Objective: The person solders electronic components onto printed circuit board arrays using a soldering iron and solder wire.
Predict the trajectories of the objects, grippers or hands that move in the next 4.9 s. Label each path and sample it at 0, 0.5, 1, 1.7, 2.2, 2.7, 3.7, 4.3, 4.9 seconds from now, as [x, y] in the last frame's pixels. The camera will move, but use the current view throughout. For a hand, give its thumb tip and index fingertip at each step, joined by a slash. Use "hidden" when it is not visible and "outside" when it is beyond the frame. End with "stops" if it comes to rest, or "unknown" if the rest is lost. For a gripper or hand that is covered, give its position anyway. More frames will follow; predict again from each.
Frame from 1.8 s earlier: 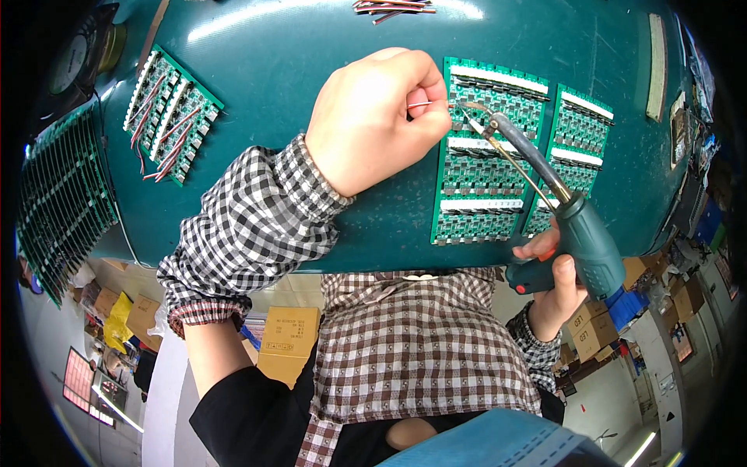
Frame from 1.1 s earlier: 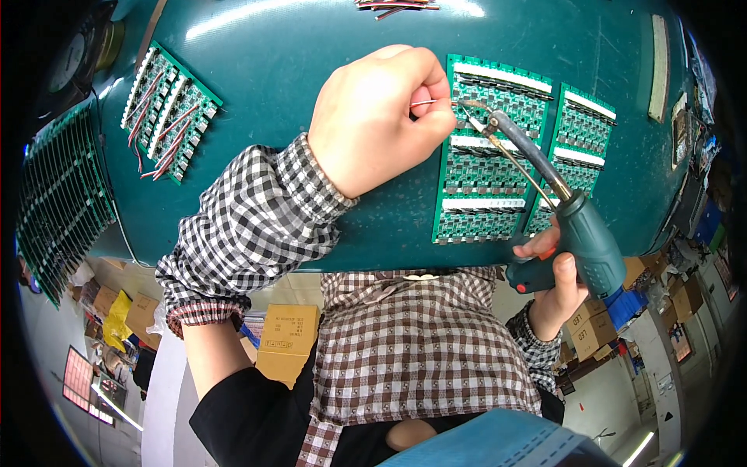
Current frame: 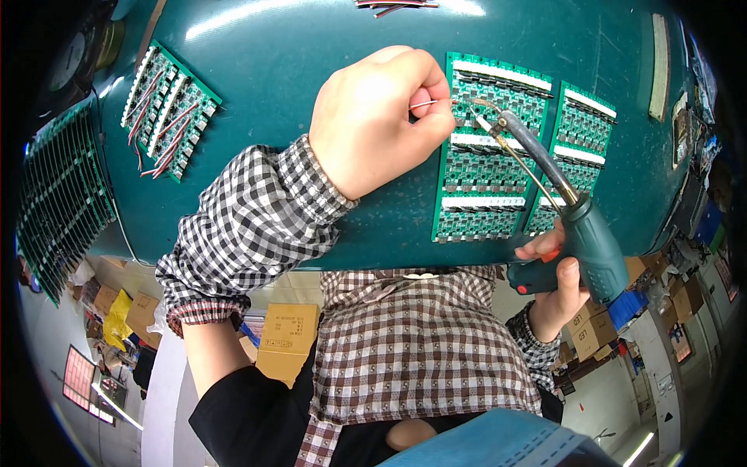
teal soldering gun: [586, 229] [581, 226] [580, 226] [582, 232] [577, 228] [576, 226] [599, 226] [606, 216] [606, 216]
right hand: [568, 264]/[559, 214] [564, 259]/[556, 212] [560, 260]/[552, 218] [564, 264]/[559, 214] [559, 262]/[554, 214] [555, 260]/[555, 213] [593, 262]/[573, 214] [601, 254]/[580, 205] [599, 251]/[578, 204]

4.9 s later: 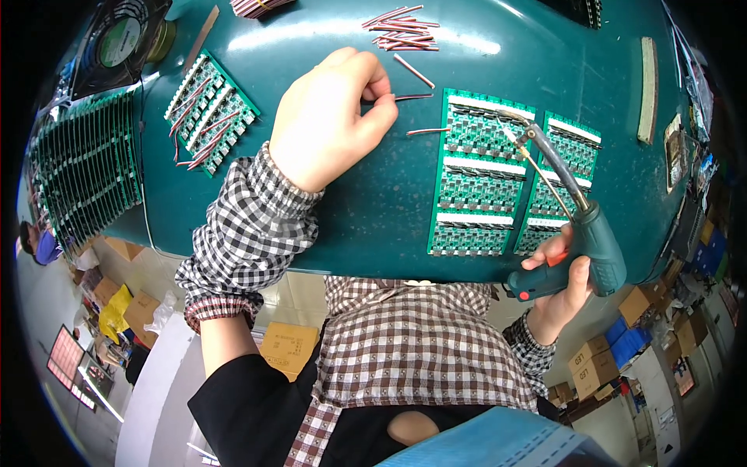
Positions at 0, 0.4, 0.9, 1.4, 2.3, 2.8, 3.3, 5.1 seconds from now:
teal soldering gun: [591, 230] [588, 232] [590, 232] [588, 232] [588, 235] [585, 232] [582, 237] [568, 236]
short red-white-black wire: [403, 98] [414, 95] [405, 91] [414, 115] [439, 129] [453, 137] [437, 128] [439, 126]
left hand: [386, 100]/[376, 97] [399, 91]/[391, 83] [387, 92]/[388, 83] [384, 125]/[396, 113] [430, 130]/[447, 120] [437, 137]/[445, 128] [445, 129]/[440, 124] [445, 131]/[442, 123]
right hand: [584, 261]/[566, 222] [582, 262]/[564, 224] [582, 263]/[565, 226] [582, 261]/[565, 225] [578, 261]/[570, 225] [575, 257]/[565, 223] [569, 266]/[560, 229] [549, 260]/[544, 228]

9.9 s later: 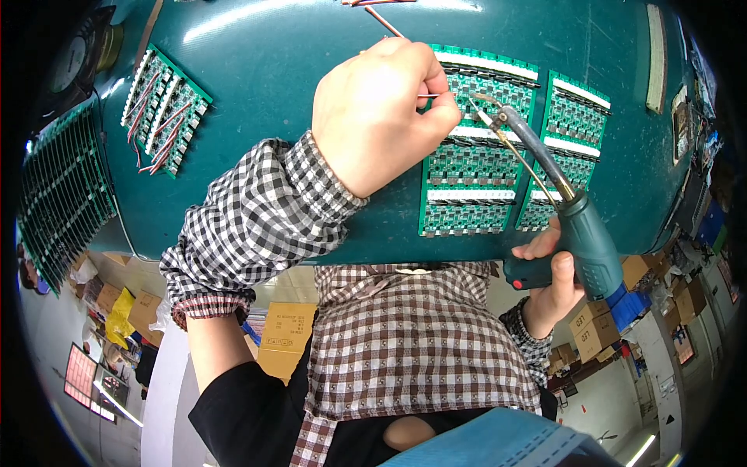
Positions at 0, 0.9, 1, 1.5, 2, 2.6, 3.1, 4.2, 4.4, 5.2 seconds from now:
teal soldering gun: [581, 223] [589, 225] [592, 224] [597, 220] [598, 220] [594, 222] [647, 255] [631, 241] [621, 232] [593, 242]
short red-white-black wire: [430, 96] [417, 96] [436, 97] [436, 102] [434, 101] [434, 101] [424, 108] [430, 108] [436, 108] [449, 117]
left hand: [435, 95]/[429, 89] [427, 97]/[426, 88] [421, 108]/[431, 96] [402, 137]/[445, 112] [405, 134]/[452, 109] [408, 131]/[444, 111] [429, 108]/[431, 103] [439, 110]/[433, 101] [439, 108]/[437, 100] [449, 114]/[449, 107]
right hand: [561, 255]/[558, 210] [573, 258]/[561, 213] [575, 258]/[562, 212] [585, 255]/[567, 208] [586, 254]/[568, 206] [583, 257]/[567, 211] [643, 280]/[630, 239] [631, 262]/[610, 234] [623, 255]/[597, 230] [575, 272]/[568, 229]

